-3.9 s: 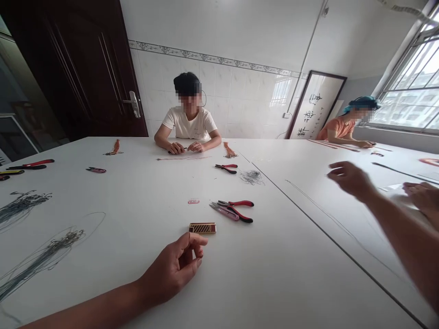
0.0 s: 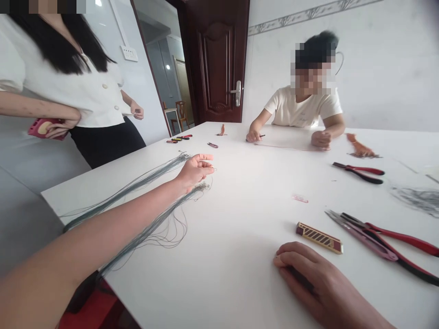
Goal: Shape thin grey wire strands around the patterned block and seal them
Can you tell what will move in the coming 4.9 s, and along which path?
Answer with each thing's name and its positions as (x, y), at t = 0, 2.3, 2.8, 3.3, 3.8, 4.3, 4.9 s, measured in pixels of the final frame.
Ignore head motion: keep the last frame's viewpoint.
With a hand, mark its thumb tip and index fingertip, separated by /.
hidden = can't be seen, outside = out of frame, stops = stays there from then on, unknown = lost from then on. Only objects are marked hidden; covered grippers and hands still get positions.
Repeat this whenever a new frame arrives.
thin grey wire strand: (177, 208) hidden hidden hidden (322, 290) (323, 291) (339, 311)
left hand: (216, 170)/(214, 160) (258, 238)/(276, 234) (325, 274)/(336, 251) (308, 255)/(330, 247) (313, 239)/(310, 220) (311, 244)/(313, 226) (313, 252)/(315, 232)

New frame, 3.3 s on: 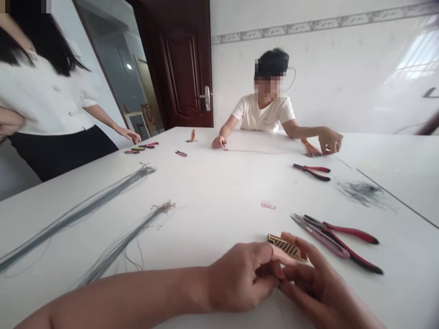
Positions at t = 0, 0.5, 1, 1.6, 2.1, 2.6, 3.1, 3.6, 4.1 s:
left hand: (280, 285)/(300, 270) (283, 264)/(279, 239) (282, 271)/(283, 247) (286, 280)/(285, 252) (283, 281)/(281, 248) (286, 293)/(280, 255) (283, 281)/(278, 244) (286, 289)/(284, 249) (282, 293)/(284, 245)
right hand: (283, 272)/(283, 237) (286, 269)/(281, 246) (290, 268)/(285, 249) (300, 286)/(292, 264) (300, 285)/(295, 265) outside/(287, 326) (297, 279)/(294, 248) (304, 292)/(292, 251) (294, 289)/(287, 264)

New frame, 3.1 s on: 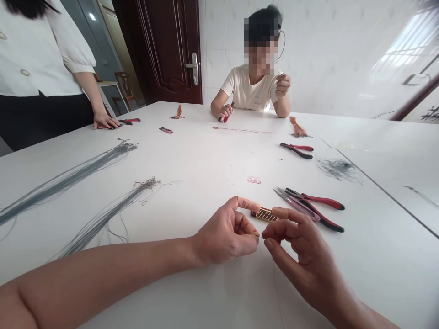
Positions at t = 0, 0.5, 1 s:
thin grey wire strand: (275, 283) (274, 289) (268, 290)
left hand: (260, 242)/(258, 213) (263, 248)/(264, 216) (259, 252)/(264, 213)
right hand: (273, 240)/(273, 214) (278, 249)/(271, 217) (270, 248)/(265, 228)

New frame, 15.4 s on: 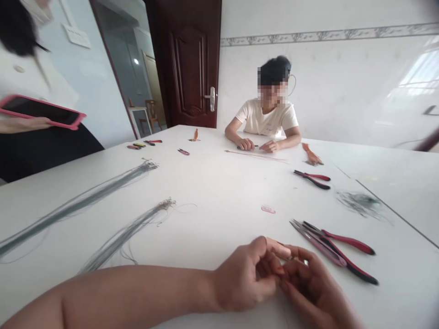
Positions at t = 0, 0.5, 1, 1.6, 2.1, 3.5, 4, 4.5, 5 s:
thin grey wire strand: hidden (293, 321) (282, 314) (286, 320) (284, 323) outside outside (283, 321) outside
left hand: (280, 287)/(288, 256) (279, 264)/(283, 246) (270, 257)/(276, 238) (284, 262)/(282, 244) (288, 268)/(285, 248) (289, 278)/(288, 250) (288, 274)/(287, 249) (287, 283)/(289, 253) (288, 279)/(292, 252)
right hand: (284, 270)/(282, 252) (293, 262)/(291, 247) (293, 260)/(293, 246) (293, 260)/(293, 247) (289, 261)/(290, 248) (291, 269)/(292, 259) (295, 268)/(294, 260) (291, 273)/(291, 266) (291, 269)/(291, 258)

